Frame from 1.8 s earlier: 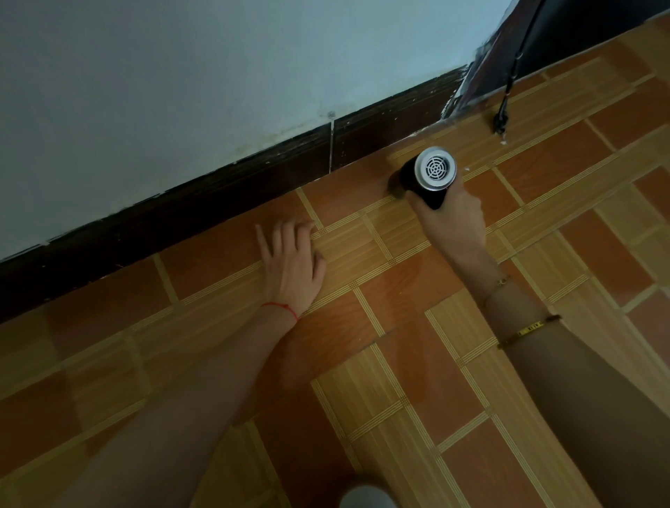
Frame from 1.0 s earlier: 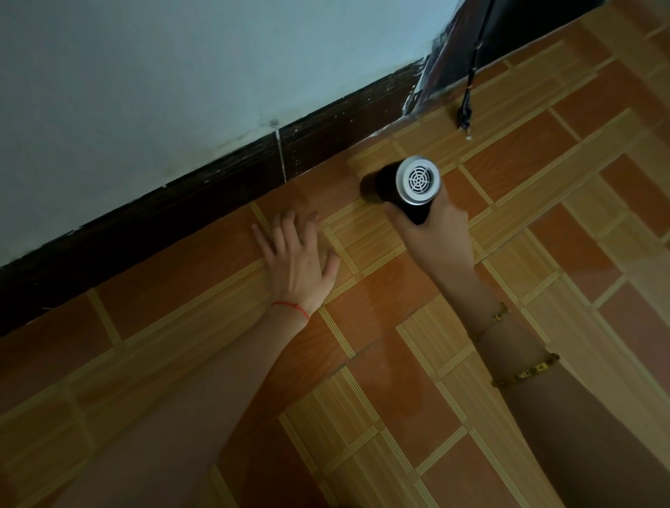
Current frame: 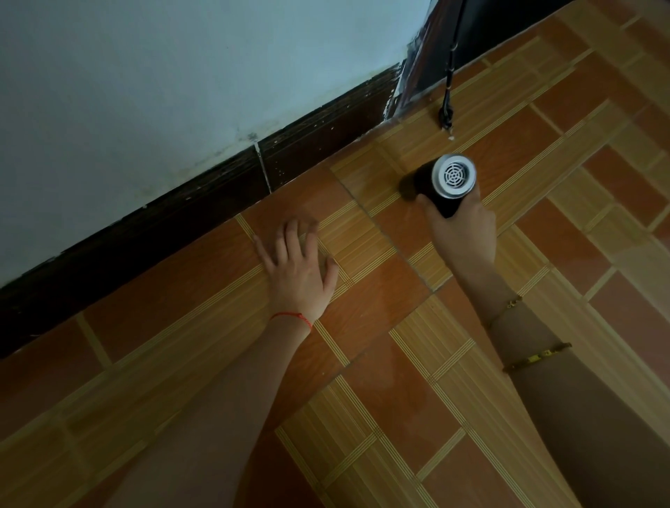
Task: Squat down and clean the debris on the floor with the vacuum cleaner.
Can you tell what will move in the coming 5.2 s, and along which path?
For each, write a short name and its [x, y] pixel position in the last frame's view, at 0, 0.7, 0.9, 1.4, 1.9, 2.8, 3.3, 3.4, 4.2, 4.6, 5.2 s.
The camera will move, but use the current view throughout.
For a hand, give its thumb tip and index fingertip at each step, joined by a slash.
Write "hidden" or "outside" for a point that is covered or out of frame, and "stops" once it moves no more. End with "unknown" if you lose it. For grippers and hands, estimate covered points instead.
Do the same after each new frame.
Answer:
black handheld vacuum cleaner: [443, 182] [472, 159] [431, 161] [400, 189] [328, 297] [268, 327] [168, 359] [155, 364] [93, 304] [64, 345] outside
left hand: [328, 257]/[310, 227] [327, 258]/[308, 229] [327, 258]/[308, 229] [325, 261]/[308, 230] [248, 350]/[231, 319] [210, 378]/[195, 345] [119, 453]/[98, 417] [116, 454]/[93, 421] [120, 452]/[90, 420] [122, 450]/[92, 419] outside
right hand: [419, 195]/[462, 174] [441, 163]/[487, 154] [408, 173]/[446, 156] [385, 206]/[417, 176] [317, 322]/[333, 265] [258, 360]/[273, 299] [161, 397]/[176, 333] [149, 400]/[163, 335] [77, 340]/[105, 276] [54, 383]/[76, 311] outside

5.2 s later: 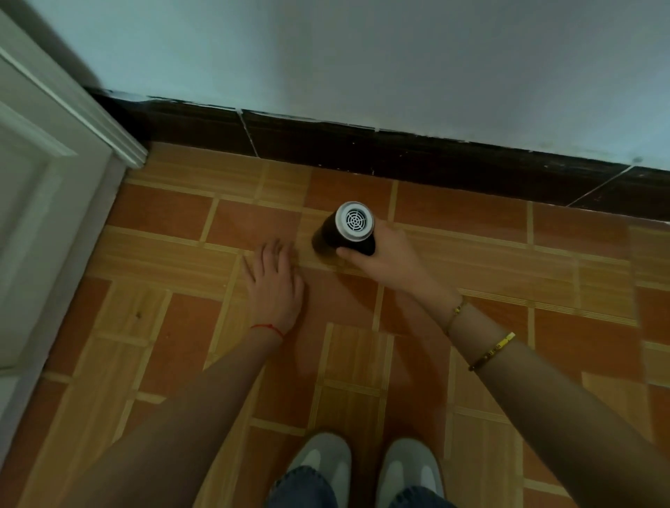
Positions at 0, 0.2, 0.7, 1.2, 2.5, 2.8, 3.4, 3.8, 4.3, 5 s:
black handheld vacuum cleaner: [347, 228] [338, 222] [294, 212] [318, 164] [229, 190] [199, 158] [162, 146] [132, 194] [199, 189] [284, 199]
left hand: [294, 271]/[286, 250] [255, 285]/[243, 263] [248, 287]/[235, 263] [246, 284]/[235, 264] [189, 285]/[176, 268] [192, 285]/[178, 267] [194, 285]/[177, 268] [194, 285]/[176, 266] [194, 285]/[176, 267] [194, 283]/[178, 272]
right hand: [338, 249]/[351, 212] [329, 240]/[347, 204] [285, 231]/[300, 192] [303, 178]/[329, 150] [219, 212]/[234, 175] [188, 180]/[206, 147] [152, 164]/[170, 135] [129, 214]/[137, 180] [189, 210]/[203, 172] [272, 217]/[292, 179]

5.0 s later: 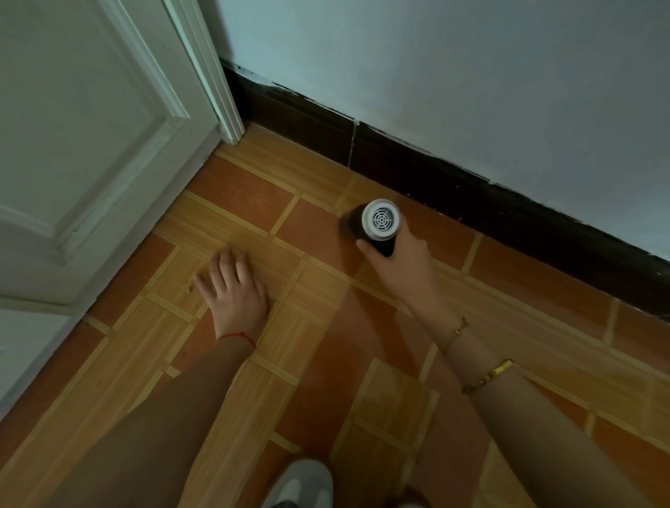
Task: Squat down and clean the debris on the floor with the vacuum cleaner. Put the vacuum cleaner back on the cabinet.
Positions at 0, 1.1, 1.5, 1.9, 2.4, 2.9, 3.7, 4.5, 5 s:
black handheld vacuum cleaner: [375, 225] [427, 340] [498, 351] [516, 359] [532, 311] [466, 280] [476, 317] [467, 313] [456, 309]
left hand: [252, 275]/[238, 259] [354, 309]/[355, 286] [372, 318]/[379, 293] [379, 321]/[383, 296] [379, 321]/[386, 294] [381, 320]/[387, 292] [435, 291]/[431, 283] [422, 293]/[419, 283] [412, 291]/[412, 284]
right hand: [359, 240]/[387, 207] [414, 358]/[435, 327] [479, 363]/[505, 347] [497, 370]/[531, 349] [511, 318]/[550, 301] [449, 292]/[472, 274] [481, 322]/[461, 346] [472, 320]/[445, 332] [461, 316]/[437, 333]

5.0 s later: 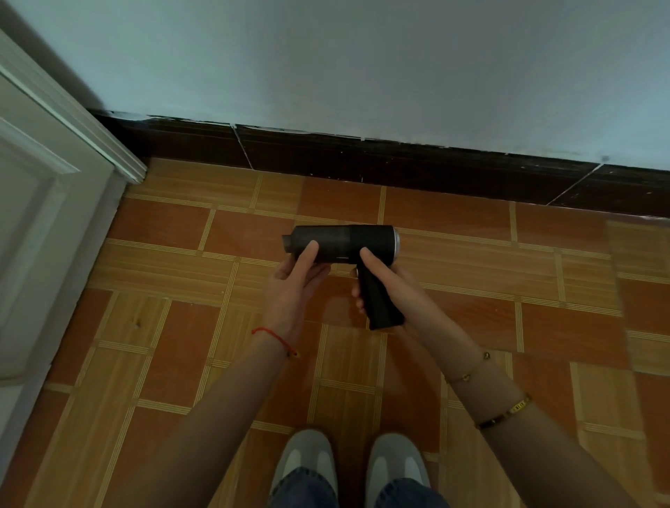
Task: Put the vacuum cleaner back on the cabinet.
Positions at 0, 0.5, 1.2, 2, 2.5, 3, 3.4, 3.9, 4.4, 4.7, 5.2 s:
black handheld vacuum cleaner: [357, 250] [343, 215] hidden hidden hidden hidden hidden hidden hidden hidden hidden
left hand: [315, 248]/[318, 244] [297, 213]/[299, 216] unknown
right hand: [358, 253]/[350, 277] [339, 212]/[336, 246] unknown

